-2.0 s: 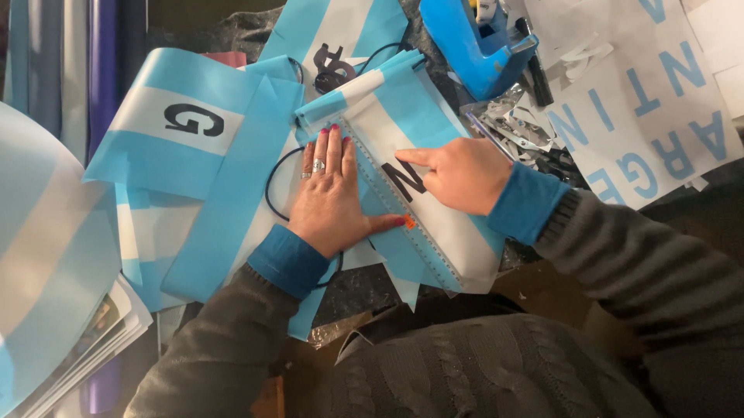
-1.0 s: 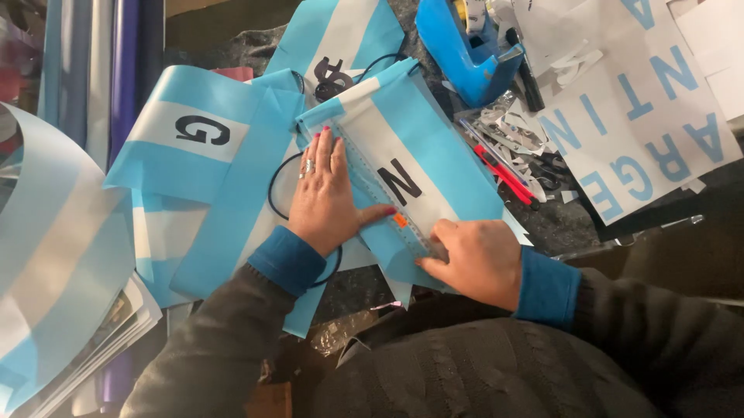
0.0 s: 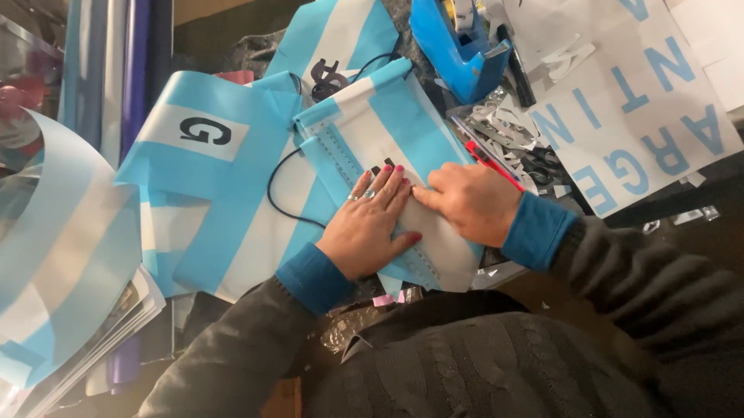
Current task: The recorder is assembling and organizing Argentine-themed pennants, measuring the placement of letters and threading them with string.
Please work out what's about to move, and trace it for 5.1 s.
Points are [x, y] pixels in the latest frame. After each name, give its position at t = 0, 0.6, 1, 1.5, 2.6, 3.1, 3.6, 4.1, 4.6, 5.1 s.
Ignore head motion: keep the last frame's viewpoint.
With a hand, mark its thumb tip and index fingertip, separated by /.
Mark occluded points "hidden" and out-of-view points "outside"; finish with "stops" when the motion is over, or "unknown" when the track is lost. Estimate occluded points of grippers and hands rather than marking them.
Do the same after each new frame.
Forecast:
clear ruler with orange sticker: [351, 174] [351, 174] [351, 174] [351, 174] [351, 174] [369, 203] [440, 190] [465, 137] stops
striped pennant with letter N: [393, 180] [394, 180] [404, 177] [396, 165] [396, 165] [387, 180] [387, 180] [390, 176] [397, 178] [398, 174]
left hand: [417, 234]/[405, 181] [416, 251]/[419, 190] [347, 164]/[350, 127] [453, 183]/[433, 161] [453, 182]/[435, 147] [352, 231]/[371, 219] [346, 240]/[350, 224] [337, 152]/[315, 135] stops
right hand: [442, 212]/[415, 194] [445, 136]/[429, 130] [357, 189]/[346, 132] [352, 182]/[330, 146] [351, 171]/[330, 135] [391, 203]/[407, 197] [419, 178]/[437, 182] [477, 149]/[500, 159] [476, 141]/[496, 150] [474, 142]/[494, 149]

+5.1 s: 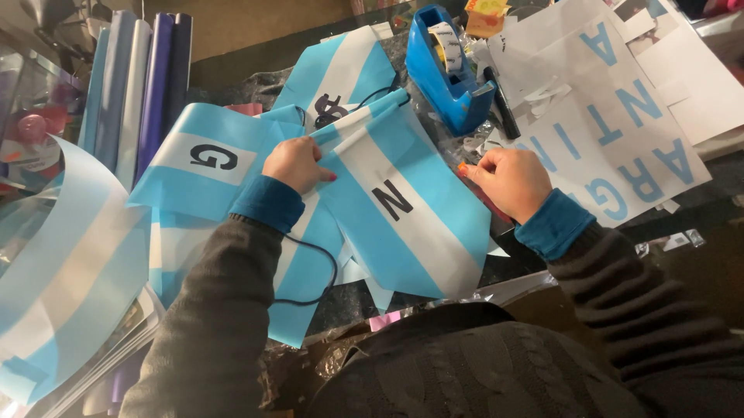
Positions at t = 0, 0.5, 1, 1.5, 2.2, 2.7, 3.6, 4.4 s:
clear ruler with orange sticker: [458, 163] [460, 162] [461, 163] [468, 164] [460, 168] [450, 176] [426, 192] hidden
striped pennant with letter N: [393, 200] [370, 187] [292, 200] [382, 167] [381, 188] stops
blank striped swallowtail pennant: [300, 250] [300, 250] [300, 250] [300, 250] [300, 250] [300, 250] [193, 292] [160, 302]
black cord: [332, 260] [332, 260] [332, 260] [332, 260] [332, 260] [301, 241] [274, 234] [273, 235]
left hand: [333, 181]/[315, 160] [304, 143]/[295, 143] [216, 136]/[228, 140] [317, 122]/[317, 122] [253, 155]/[245, 132] [274, 314]/[264, 294] [187, 355]/[191, 328] [187, 303]/[185, 296]
right hand: [462, 171]/[482, 177] [467, 169]/[485, 172] [468, 169]/[483, 175] [468, 168]/[484, 174] [471, 170]/[483, 170] [368, 169]/[374, 159] [286, 306]/[282, 297] [321, 214]/[321, 207]

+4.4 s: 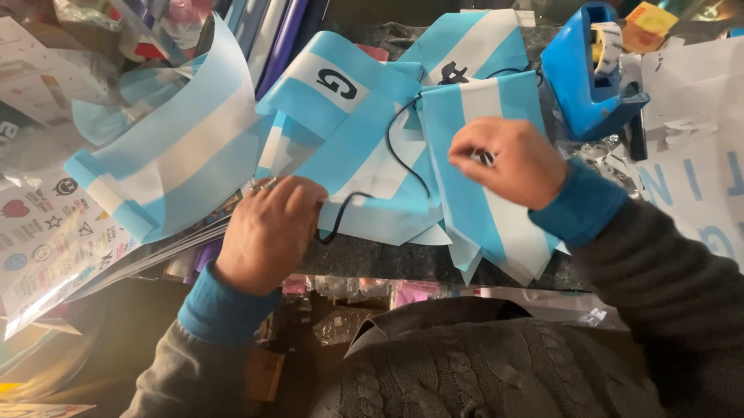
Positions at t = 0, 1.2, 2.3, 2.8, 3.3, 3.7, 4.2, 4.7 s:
blank striped swallowtail pennant: [366, 174] [382, 139] [346, 51] [399, 146] [439, 219] [486, 213] [500, 207] [553, 202]
striped pennant with letter G: [330, 85] [330, 85] [330, 85] [330, 85] [330, 85] [355, 84] [353, 92] [356, 91]
black cord: [407, 168] [402, 123] [397, 80] [433, 68] [449, 156] [454, 184] [464, 171] [519, 125]
left hand: [314, 203]/[316, 196] [355, 127]/[354, 113] [248, 97]/[268, 78] [357, 107]/[348, 102] [515, 178]/[506, 162] [387, 155]/[421, 127] [388, 173]/[391, 111] [370, 117]/[402, 76]
right hand: [456, 165]/[456, 158] [437, 157]/[437, 136] [455, 118]/[458, 113] [442, 164]/[440, 155] [496, 143]/[466, 143] [549, 152]/[535, 134] [553, 148]/[538, 122] [627, 121]/[601, 92]

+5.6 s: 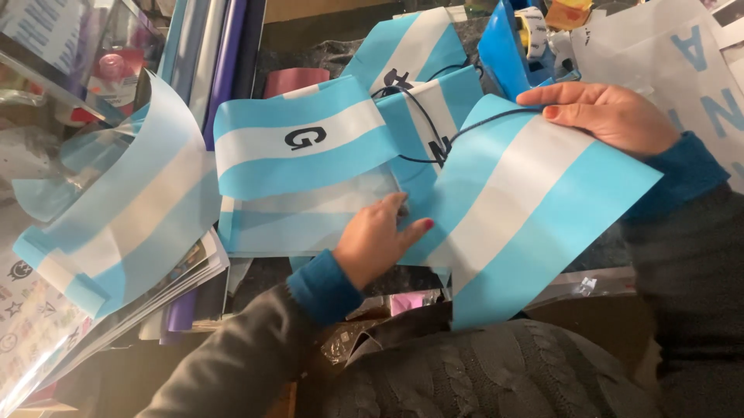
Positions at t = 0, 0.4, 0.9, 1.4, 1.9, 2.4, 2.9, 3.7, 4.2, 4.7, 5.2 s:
blank striped swallowtail pennant: [523, 197] [481, 210] [376, 202] [407, 205] [356, 237] [273, 213] [243, 206] [382, 209] [390, 203] [390, 213] [384, 224]
black cord: [477, 124] [502, 114] [599, 80] [566, 126] [450, 77] [450, 77] [450, 77] [450, 77] [450, 77] [450, 77] [479, 204]
left hand: [425, 223]/[404, 199] [407, 232]/[409, 220] [285, 222]/[307, 213] [330, 237]/[343, 233] [290, 281]/[302, 279] [213, 296]/[213, 285] [208, 303]/[208, 289] [328, 298]/[329, 281] [288, 152]/[330, 128] [329, 176]/[340, 161] [324, 183]/[330, 170]
right hand: [553, 113]/[522, 102] [569, 95]/[548, 78] [690, 49]/[703, 31] [663, 97]/[650, 96] [574, 188]/[567, 166] [498, 205]/[495, 177] [487, 191]/[483, 164] [438, 194]/[418, 179] [449, 195]/[433, 180] [463, 149]/[458, 155] [437, 156]/[443, 166]

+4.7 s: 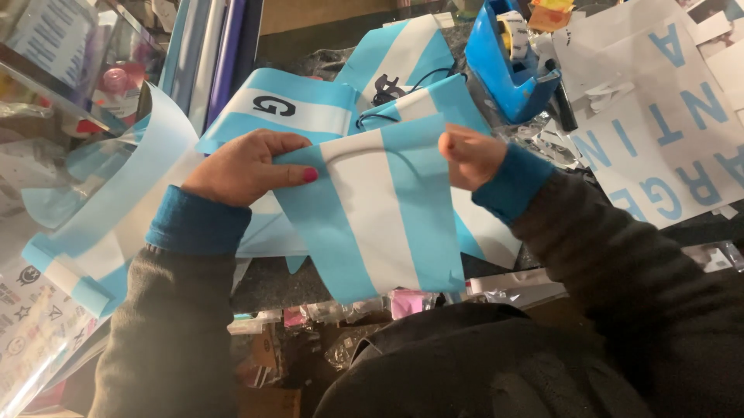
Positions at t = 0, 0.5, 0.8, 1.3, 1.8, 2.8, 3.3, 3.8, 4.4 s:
blank striped swallowtail pennant: [375, 211] [369, 222] [364, 221] [371, 219] [372, 223] [378, 214] [354, 106] [389, 177] [397, 166]
black cord: [378, 117] [458, 197] [461, 197] [466, 196] [465, 190] [470, 189] [463, 166] [457, 147] [488, 156]
left hand: [313, 176]/[324, 162] [309, 184]/[316, 172] [310, 173]/[311, 167] [319, 177]/[306, 171] [313, 172]/[311, 154] [299, 163]/[295, 153] [260, 152]/[261, 157] [333, 263]/[342, 241] [450, 266]/[436, 221]
right hand: [444, 147]/[441, 154] [415, 153]/[422, 163] [424, 156]/[432, 159] [443, 138]/[443, 149] [448, 142]/[442, 134] [449, 140]/[447, 130] [467, 119]/[465, 108] [478, 233]/[467, 222] [509, 227]/[502, 216]

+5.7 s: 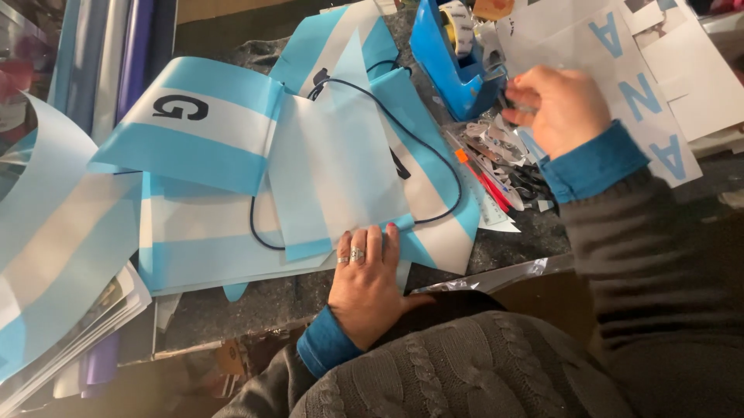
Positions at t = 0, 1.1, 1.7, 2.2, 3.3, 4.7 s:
piece of clear tape: [505, 93] [410, 192] [378, 216] [395, 220] [381, 222] [383, 219]
left hand: [432, 303]/[388, 225] [433, 297]/[389, 224] [421, 287]/[386, 225] [421, 284]/[389, 228] [423, 291]/[389, 230] [421, 283]/[396, 227]
right hand: [526, 78]/[520, 81] [420, 191]/[421, 191] [392, 213]/[396, 213] stops

